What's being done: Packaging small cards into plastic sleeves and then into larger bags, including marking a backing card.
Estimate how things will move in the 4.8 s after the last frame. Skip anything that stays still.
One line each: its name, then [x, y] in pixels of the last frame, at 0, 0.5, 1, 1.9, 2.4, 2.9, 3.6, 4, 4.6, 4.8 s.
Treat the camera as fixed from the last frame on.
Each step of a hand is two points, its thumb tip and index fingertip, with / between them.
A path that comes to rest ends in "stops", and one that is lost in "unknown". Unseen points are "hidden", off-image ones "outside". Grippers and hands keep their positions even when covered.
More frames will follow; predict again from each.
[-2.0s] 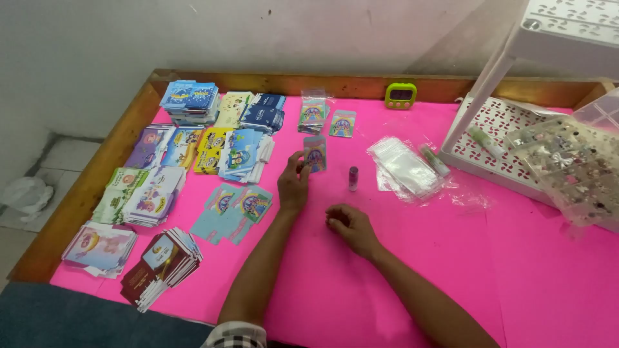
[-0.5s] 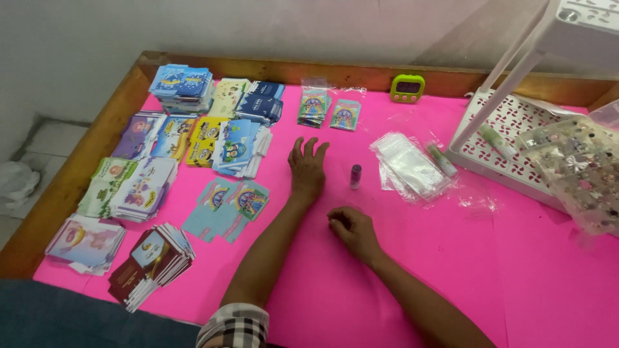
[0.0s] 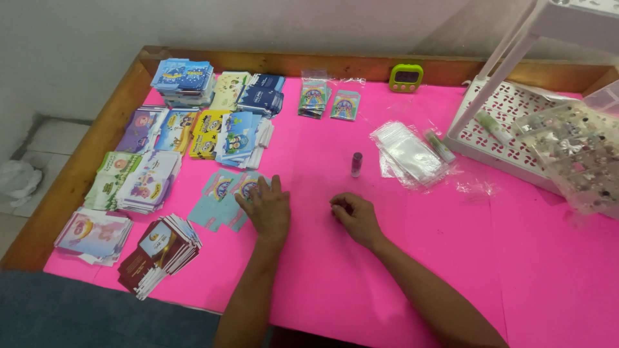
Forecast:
teal rainbow envelope cutout with white back: [243, 200] [257, 198] [260, 195] [262, 186] [322, 200] [328, 212] stops
purple glue stick: [356, 164] [356, 164] [356, 164] [359, 168] [363, 167] [377, 168] [385, 167] [395, 165] [365, 200] [370, 200]
left hand: [284, 194]/[274, 179] [285, 187]/[286, 179] [270, 193]/[254, 177] [257, 182]/[250, 176] [322, 199]/[325, 204] [314, 215]/[324, 203] [319, 206]/[314, 179] [306, 202]/[308, 180] [299, 195]/[305, 185] [299, 191]/[301, 181]
right hand: [336, 207]/[331, 203] [357, 192]/[354, 188] [351, 181]/[376, 153] [349, 178]/[364, 160] [363, 174]/[367, 165] [378, 173]/[380, 161] [384, 169]/[401, 157] [399, 165]/[412, 158] [362, 202]/[372, 183] [368, 201]/[379, 184]

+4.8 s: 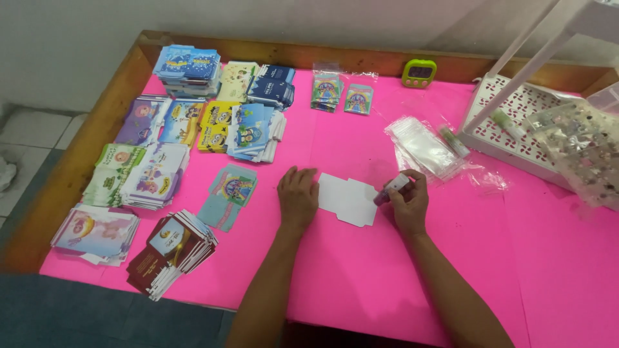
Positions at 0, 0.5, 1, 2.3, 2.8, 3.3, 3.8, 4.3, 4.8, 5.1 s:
purple glue stick: [391, 189] [389, 198] [387, 202] [379, 187] [364, 165] [353, 170] [370, 177] [398, 190] [395, 182] [396, 183]
left hand: [314, 183]/[316, 172] [312, 183]/[310, 167] [313, 185]/[312, 168] [355, 221]/[358, 202] [351, 223]/[342, 193] [352, 224]/[341, 200] [352, 224]/[341, 203] [338, 204]/[323, 178] [324, 202]/[321, 172] [320, 201]/[314, 172]
right hand: [388, 191]/[400, 173] [382, 200]/[398, 182] [375, 202]/[389, 182] [369, 194]/[379, 174] [356, 171]/[369, 151] [349, 177]/[351, 156] [371, 183]/[368, 162] [398, 197]/[399, 174] [389, 190]/[404, 164] [388, 192]/[401, 168]

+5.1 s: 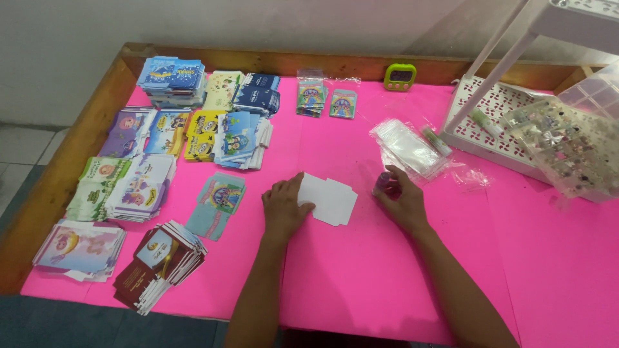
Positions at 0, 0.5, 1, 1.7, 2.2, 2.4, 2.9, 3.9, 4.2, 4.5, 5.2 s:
teal rainbow envelope cutout with white back: [327, 199] [327, 198] [336, 211] [340, 192] stops
left hand: [310, 205]/[302, 176] [301, 192]/[294, 163] [308, 197]/[304, 165] [337, 220]/[337, 218] [335, 216]/[334, 216] [333, 214]/[335, 214] [331, 211]/[331, 202] [343, 218]/[332, 186] [337, 217]/[320, 181] [327, 219]/[313, 183] [307, 201]/[312, 195]
right hand: [375, 193]/[387, 169] [345, 220]/[350, 196] [356, 213]/[356, 196] [362, 209]/[357, 199] [353, 221]/[351, 217] [351, 217]/[350, 216] [354, 218]/[351, 212] [353, 225]/[351, 226] [356, 225]/[352, 227] [356, 228]/[352, 227] [359, 227]/[347, 216]

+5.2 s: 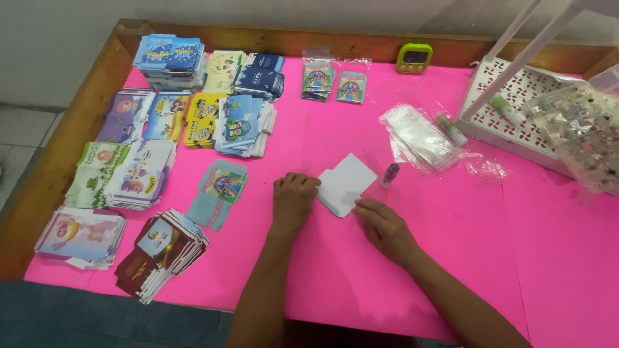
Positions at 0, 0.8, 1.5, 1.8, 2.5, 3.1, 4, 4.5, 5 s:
left hand: [312, 191]/[316, 185] [339, 222]/[336, 200] [323, 200]/[322, 201] [321, 202]/[320, 202] [321, 197]/[320, 199] [321, 195]/[319, 199] [324, 198]/[320, 187] [334, 199]/[320, 186] [328, 197]/[325, 190]
right hand: [365, 220]/[353, 209] [346, 216]/[338, 204] [345, 209]/[345, 203] [346, 206]/[346, 204] [346, 198]/[349, 198] [347, 201]/[351, 202] [347, 201]/[354, 202] [348, 201]/[351, 193] [344, 202]/[349, 198]

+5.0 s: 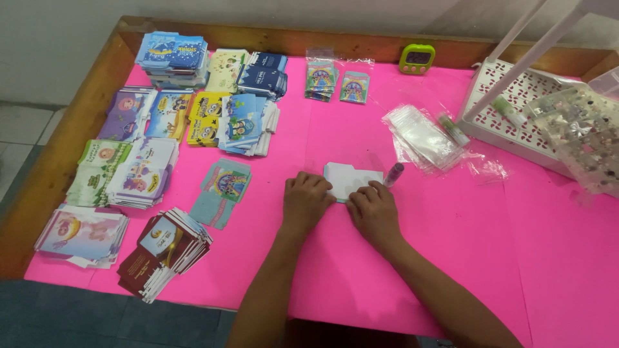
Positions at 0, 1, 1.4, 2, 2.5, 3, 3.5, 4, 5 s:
teal rainbow envelope cutout with white back: [352, 183] [341, 196] [343, 190] [339, 199] [339, 191] [338, 189] [336, 186] [334, 192] [356, 188]
left hand: [331, 196]/[327, 189] [311, 187]/[314, 174] [312, 188]/[316, 180] [318, 201]/[321, 192] [321, 211]/[321, 193] [318, 196]/[314, 197] [315, 191]/[316, 189] [324, 192]/[316, 180] [338, 186]/[339, 185]
right hand: [347, 201]/[351, 197] [364, 204]/[360, 190] [372, 202]/[366, 186] [364, 204]/[350, 204] [355, 195]/[358, 189] [354, 196]/[360, 174] [353, 192]/[353, 182] [355, 196]/[348, 191] [357, 195]/[360, 181]

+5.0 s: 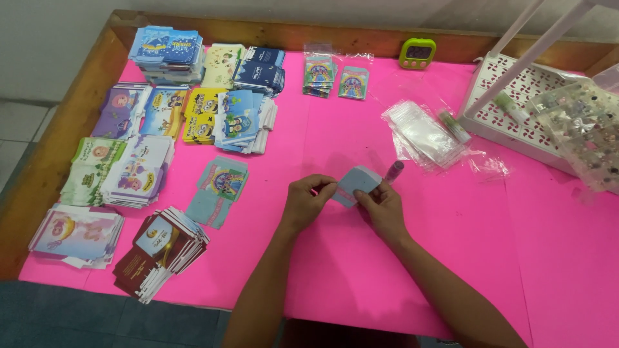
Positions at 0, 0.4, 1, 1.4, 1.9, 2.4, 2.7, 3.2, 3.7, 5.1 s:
teal rainbow envelope cutout with white back: [355, 187] [349, 189] [348, 192] [348, 192] [348, 194] [341, 181] [343, 178] [344, 172] [352, 179] [340, 195]
left hand: [337, 185]/[338, 184] [332, 190]/[334, 191] [330, 194]/[332, 196] [331, 194]/[333, 196] [330, 195]/[332, 196] [328, 185]/[327, 190] [336, 196]/[333, 185] [331, 192]/[327, 177] [361, 197]/[349, 197] [328, 176]/[330, 178]
right hand: [356, 194]/[359, 180] [354, 192]/[359, 175] [364, 185]/[358, 189] [363, 185]/[359, 190] [363, 183]/[359, 181] [356, 196]/[355, 183] [356, 193]/[356, 182] [357, 193]/[366, 176] [367, 189]/[365, 186] [355, 194]/[354, 192]

